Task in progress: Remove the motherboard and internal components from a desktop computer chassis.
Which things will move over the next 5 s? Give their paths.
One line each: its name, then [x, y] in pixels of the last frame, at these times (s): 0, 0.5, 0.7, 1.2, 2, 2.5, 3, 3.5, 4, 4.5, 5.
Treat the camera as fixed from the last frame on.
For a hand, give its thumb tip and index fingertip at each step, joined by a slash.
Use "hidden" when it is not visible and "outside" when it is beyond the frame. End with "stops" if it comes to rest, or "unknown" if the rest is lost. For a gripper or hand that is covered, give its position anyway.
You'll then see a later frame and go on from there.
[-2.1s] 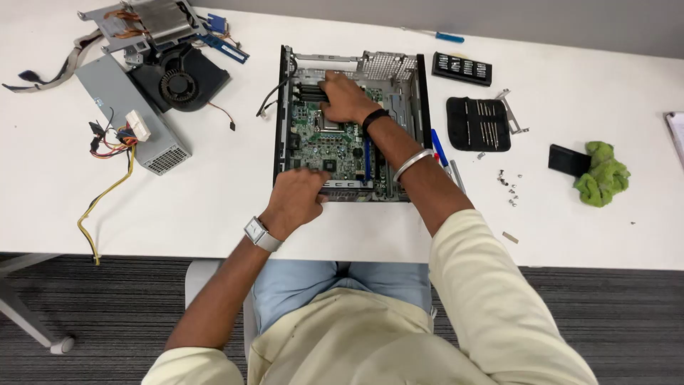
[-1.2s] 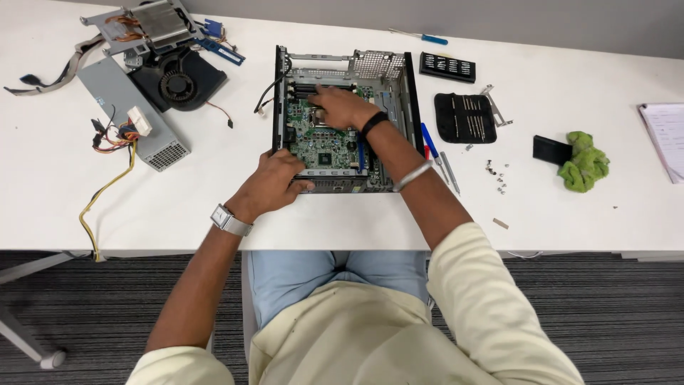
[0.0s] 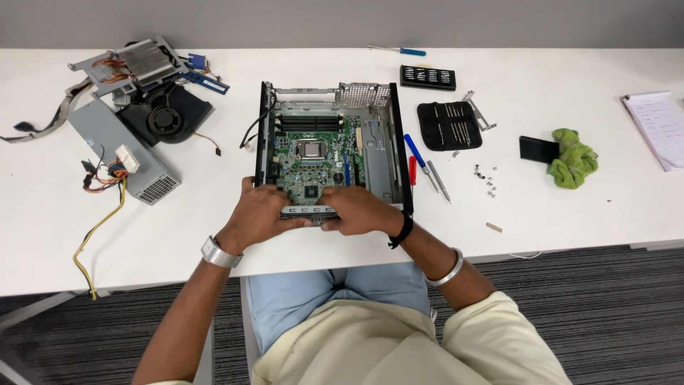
open desktop computer chassis: [331, 153] [332, 162] [332, 162] [332, 162] [332, 162] [332, 162] [334, 157] [303, 183] [323, 187] [326, 174] [326, 174]
green motherboard: [315, 160] [313, 168] [314, 170] [315, 170] [319, 171] [318, 170] [319, 164] [291, 177] [314, 176] [318, 171] [318, 171]
left hand: [306, 227]/[285, 217] [317, 184]/[308, 161] [316, 183]/[315, 140] [313, 187]/[318, 143] [313, 189]/[305, 151] [315, 190]/[308, 146] [279, 185]/[256, 170] [200, 159]/[213, 163] [240, 95]/[257, 114] [341, 167]/[336, 153] [333, 205]/[341, 171]
right hand: [323, 232]/[321, 209] [337, 142]/[330, 120] [345, 151]/[335, 127] [342, 152]/[333, 131] [347, 145]/[341, 126] [348, 147]/[343, 125] [390, 82]/[397, 84] [403, 147]/[411, 169] [411, 221]/[420, 244] [397, 180]/[404, 193] [449, 164]/[443, 163]

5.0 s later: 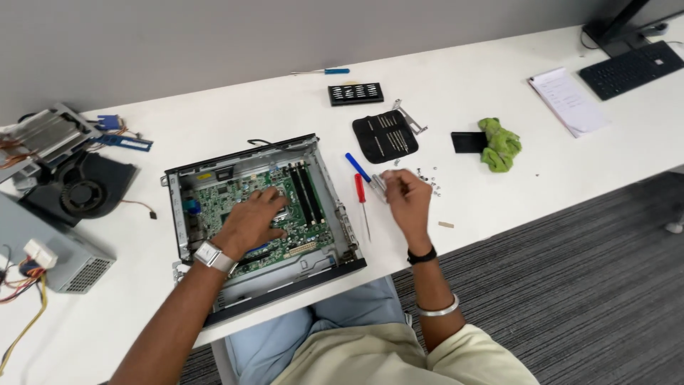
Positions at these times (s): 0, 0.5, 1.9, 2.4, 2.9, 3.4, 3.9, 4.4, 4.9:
long blue-handled screwdriver: [368, 178] [368, 178] [368, 178] [368, 178] [368, 178] [361, 164] [375, 142] [336, 159] [330, 165]
small silver screw: hidden hidden [442, 177] [317, 194] [297, 185] [290, 190] [293, 193] [297, 184] [293, 188]
left hand: [283, 239]/[285, 203] [284, 212]/[277, 202] [263, 179]/[256, 186] [316, 207]/[318, 186] [290, 194]/[298, 181] [294, 196]/[296, 187] [294, 198]/[297, 190] [294, 190]/[300, 178] [295, 192]/[301, 180]
right hand: [388, 177]/[381, 176] [423, 184]/[419, 180] [445, 176]/[445, 174] [322, 195]/[321, 193] [361, 154]/[362, 155] [358, 167]/[362, 159] [372, 143]/[377, 140] [345, 152]/[344, 142] [337, 163]/[336, 150]

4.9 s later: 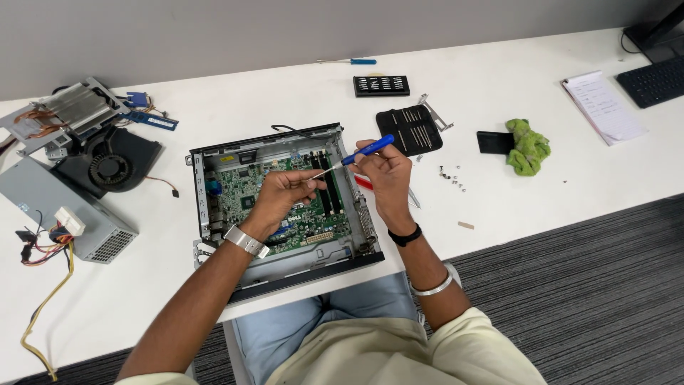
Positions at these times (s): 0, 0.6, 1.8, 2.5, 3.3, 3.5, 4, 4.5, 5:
long blue-handled screwdriver: [352, 158] [350, 161] [338, 167] [324, 176] [318, 183] [319, 180] [312, 177] [313, 175] [318, 177]
left hand: [314, 183]/[321, 172] [317, 185]/[322, 168] [315, 197]/[323, 180] [307, 204]/[310, 205] [314, 198]/[316, 193] [313, 195]/[316, 195] [318, 195]/[317, 186] [320, 186]/[318, 172] [318, 193]/[327, 189]
right hand: [359, 156]/[359, 144] [354, 161]/[356, 150] [339, 166]/[340, 155] [320, 182]/[321, 174] [313, 188]/[322, 185] [310, 188]/[325, 183] [300, 186]/[308, 175] [302, 181]/[305, 168] [317, 180]/[306, 172]

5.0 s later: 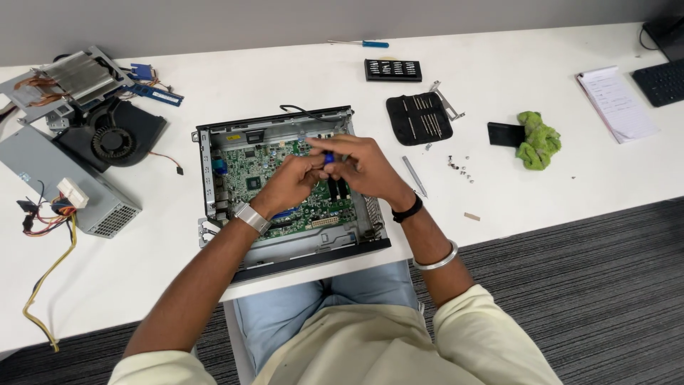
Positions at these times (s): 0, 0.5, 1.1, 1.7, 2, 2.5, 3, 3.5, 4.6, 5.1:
long blue-handled screwdriver: [328, 160] [315, 160] [319, 162] [321, 170] [323, 170] [325, 165] [324, 168] [359, 150] [358, 151] [363, 156]
left hand: [324, 177]/[334, 174] [325, 179]/[326, 171] [322, 180]/[327, 176] [319, 187]/[320, 174] [315, 186]/[313, 187] [319, 188]/[319, 181] [307, 180]/[316, 179] [281, 145]/[282, 139] [322, 191]/[315, 187] [302, 149]/[294, 159]
right hand: [325, 164]/[315, 155] [313, 163]/[303, 160] [311, 168]/[307, 157] [322, 158]/[312, 153] [319, 167]/[310, 159] [314, 169]/[318, 155] [322, 159]/[312, 150] [373, 135]/[375, 122] [370, 139]/[373, 125] [375, 142]/[381, 125]

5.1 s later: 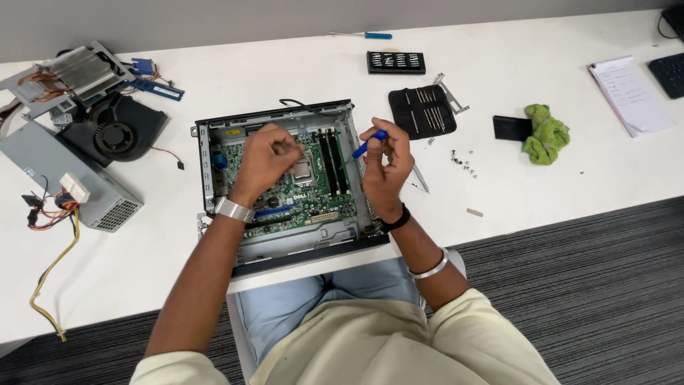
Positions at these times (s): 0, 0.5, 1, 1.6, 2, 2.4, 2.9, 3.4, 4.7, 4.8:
long blue-handled screwdriver: [361, 151] [354, 160] [356, 174] [359, 185] [362, 180] [364, 177] [366, 177] [366, 178] [368, 187] [370, 186]
small silver screw: [298, 151] [317, 171] [323, 169] hidden hidden hidden hidden hidden [338, 171] [337, 172]
left hand: [301, 146]/[294, 155] [311, 163]/[308, 152] [325, 169]/[326, 143] [322, 203]/[332, 197] [320, 203]/[330, 198] [318, 207]/[319, 207] [316, 205]/[317, 207] [317, 206]/[316, 208] [333, 171]/[338, 172] [330, 171]/[337, 174]
right hand: [373, 137]/[378, 120] [344, 167]/[332, 149] [329, 175]/[325, 167] [351, 188]/[351, 185] [347, 186]/[349, 183] [345, 180]/[347, 178] [346, 177]/[347, 176] [345, 178]/[346, 177] [341, 174]/[342, 167] [341, 175]/[339, 169]

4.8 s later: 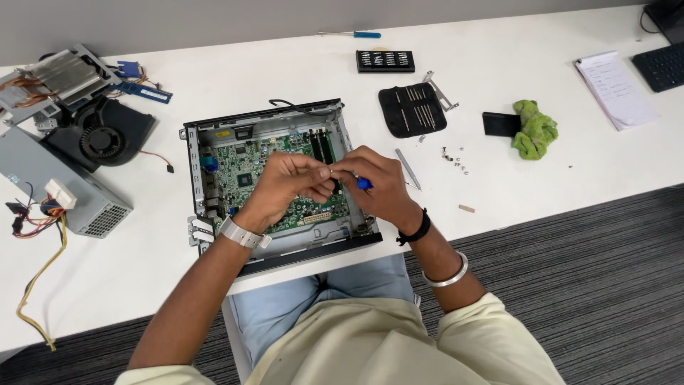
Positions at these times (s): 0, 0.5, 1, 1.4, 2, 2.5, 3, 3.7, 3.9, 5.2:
open desktop computer chassis: [278, 185] [278, 185] [278, 185] [278, 185] [271, 185] [298, 156] [301, 155] [257, 183] [257, 185] [265, 184]
green motherboard: [275, 181] [275, 181] [275, 181] [275, 181] [275, 181] [287, 153] [289, 150] [260, 173] [261, 176] [267, 178]
long blue-handled screwdriver: [364, 184] [420, 147] [411, 174] [440, 210] [344, 207] [351, 206] [347, 211] [336, 212] [333, 213] [376, 218]
left hand: [324, 169]/[331, 172] [321, 178]/[325, 177] [346, 189]/[339, 182] [258, 169]/[235, 127] [196, 180]/[177, 165] [247, 110]/[228, 89] [241, 105]/[226, 84] [172, 158]/[166, 153] [182, 161]/[175, 151] [339, 211]/[339, 189]
right hand: [335, 173]/[333, 167] [402, 124]/[386, 139] [446, 161]/[417, 170] [446, 188]/[433, 206] [332, 204]/[303, 175] [344, 211]/[300, 177] [336, 212]/[301, 175] [299, 222]/[283, 193] [295, 224]/[285, 195] [353, 217]/[360, 209]

